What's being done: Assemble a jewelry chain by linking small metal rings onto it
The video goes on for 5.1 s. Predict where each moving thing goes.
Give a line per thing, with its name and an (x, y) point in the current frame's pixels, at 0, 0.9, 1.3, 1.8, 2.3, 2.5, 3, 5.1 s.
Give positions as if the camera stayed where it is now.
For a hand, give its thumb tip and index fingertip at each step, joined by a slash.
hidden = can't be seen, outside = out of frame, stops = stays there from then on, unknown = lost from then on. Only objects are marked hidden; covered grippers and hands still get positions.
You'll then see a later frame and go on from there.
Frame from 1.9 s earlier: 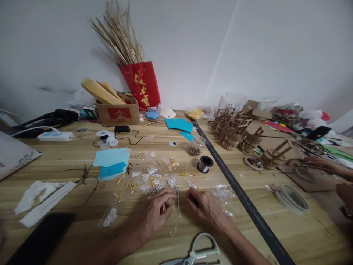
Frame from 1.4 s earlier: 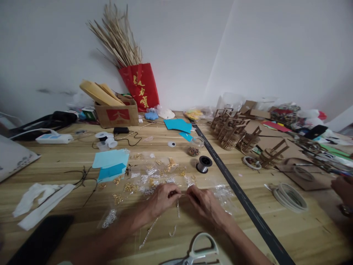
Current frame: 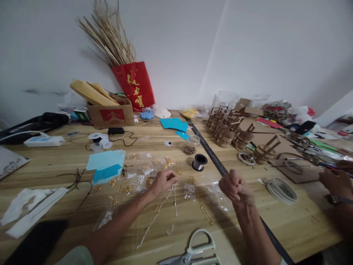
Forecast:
left hand: (178, 178)/(177, 181) (188, 200)/(197, 186) (190, 192)/(190, 170) (190, 195)/(185, 197) (183, 191)/(183, 201) (177, 187)/(178, 196) (165, 172)/(165, 182) (150, 160)/(153, 164)
right hand: (238, 187)/(234, 187) (219, 184)/(217, 183) (206, 183)/(206, 183) (193, 187)/(194, 188) (185, 189)/(186, 192) (194, 182)/(191, 172) (205, 178)/(206, 180) outside

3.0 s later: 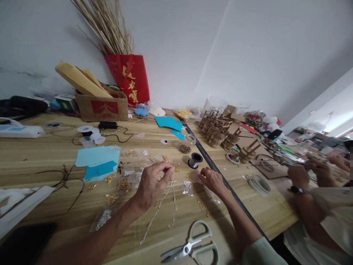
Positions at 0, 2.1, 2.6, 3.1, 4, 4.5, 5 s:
thin white and gold beaded chain: (172, 187) (172, 187) (172, 187) (172, 187) (172, 187) (174, 193) (174, 194)
left hand: (173, 168)/(173, 178) (160, 155)/(162, 160) (162, 157)/(163, 162) (172, 160)/(170, 168) (177, 162)/(178, 162) (183, 185)/(181, 189) (181, 197)/(175, 198)
right hand: (200, 175)/(201, 177) (318, 236)/(294, 248) unknown

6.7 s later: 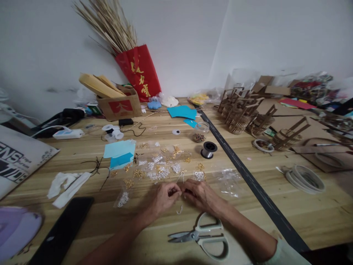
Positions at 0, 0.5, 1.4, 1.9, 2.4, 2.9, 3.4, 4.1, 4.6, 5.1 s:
left hand: (180, 193)/(179, 197) (182, 196)/(181, 201) (184, 199)/(183, 204) (184, 197)/(185, 201) (183, 196)/(184, 201) (183, 196)/(183, 201) (182, 196)/(184, 200) (181, 197)/(183, 199) (182, 197)/(183, 200) (182, 193)/(182, 198)
right hand: (185, 192)/(182, 195) (192, 186)/(190, 191) (192, 192)/(193, 197) (191, 195)/(189, 199) (189, 194)/(189, 199) (189, 195)/(189, 199) (189, 196)/(188, 200) (189, 198)/(185, 198) (187, 196)/(185, 200) (186, 196)/(185, 198)

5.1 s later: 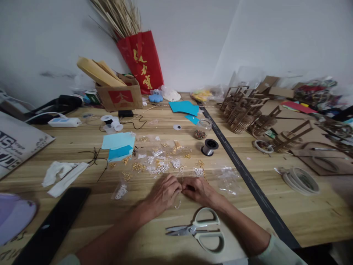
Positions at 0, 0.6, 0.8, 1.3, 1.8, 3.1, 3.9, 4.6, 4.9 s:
left hand: (181, 188)/(181, 193) (179, 185)/(179, 190) (179, 185)/(178, 190) (183, 197)/(181, 201) (184, 202)/(182, 205) (176, 196)/(175, 201) (180, 205)/(178, 210) (181, 211)/(180, 217) (180, 214)/(181, 216)
right hand: (185, 191)/(184, 193) (184, 189)/(183, 191) (186, 188)/(184, 191) (196, 196)/(190, 196) (188, 198)/(187, 201) (188, 198)/(187, 201) (191, 184)/(193, 188) (186, 190)/(188, 192) (183, 189)/(187, 191)

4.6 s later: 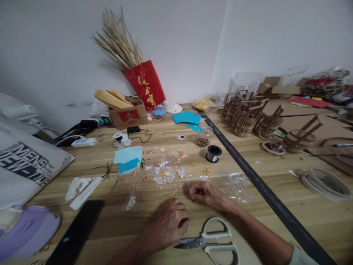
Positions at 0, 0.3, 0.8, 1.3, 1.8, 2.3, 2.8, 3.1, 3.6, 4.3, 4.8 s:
thin white and gold beaded chain: (184, 185) (183, 185) (182, 187) (175, 192) (177, 190) (178, 188) stops
left hand: (188, 221)/(188, 228) (188, 225)/(189, 227) (188, 213)/(186, 218) (167, 194)/(168, 196) (165, 190)/(167, 193) (170, 180)/(170, 183) (172, 179)/(172, 184) (172, 180)/(172, 185) (171, 177)/(172, 181) (167, 176)/(170, 177) (165, 176)/(167, 178)
right hand: (192, 199)/(194, 200) (188, 198)/(193, 200) (185, 198)/(191, 200) (184, 197)/(187, 197) (184, 196)/(188, 199) (187, 189)/(190, 192) (189, 184)/(191, 186) (189, 184)/(190, 186) (187, 188)/(188, 189) (189, 186)/(189, 187) (187, 189)/(189, 189)

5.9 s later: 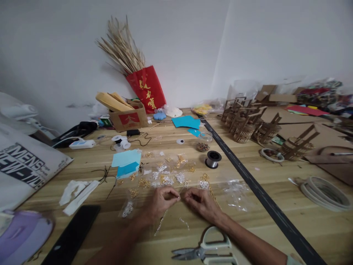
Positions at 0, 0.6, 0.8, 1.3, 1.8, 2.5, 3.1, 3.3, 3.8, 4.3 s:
left hand: (178, 199)/(179, 199) (179, 199)/(181, 200) (180, 200)/(182, 201) (182, 200)/(183, 201) (182, 203)/(183, 203) (184, 208)/(184, 209) (185, 206)/(183, 210) (184, 205)/(183, 209) (184, 205)/(183, 208) (166, 180)/(167, 182)
right hand: (186, 199)/(186, 204) (184, 201)/(185, 207) (184, 201)/(185, 207) (183, 201)/(184, 207) (181, 206)/(184, 204) (180, 209)/(184, 206) (181, 205)/(183, 207) stops

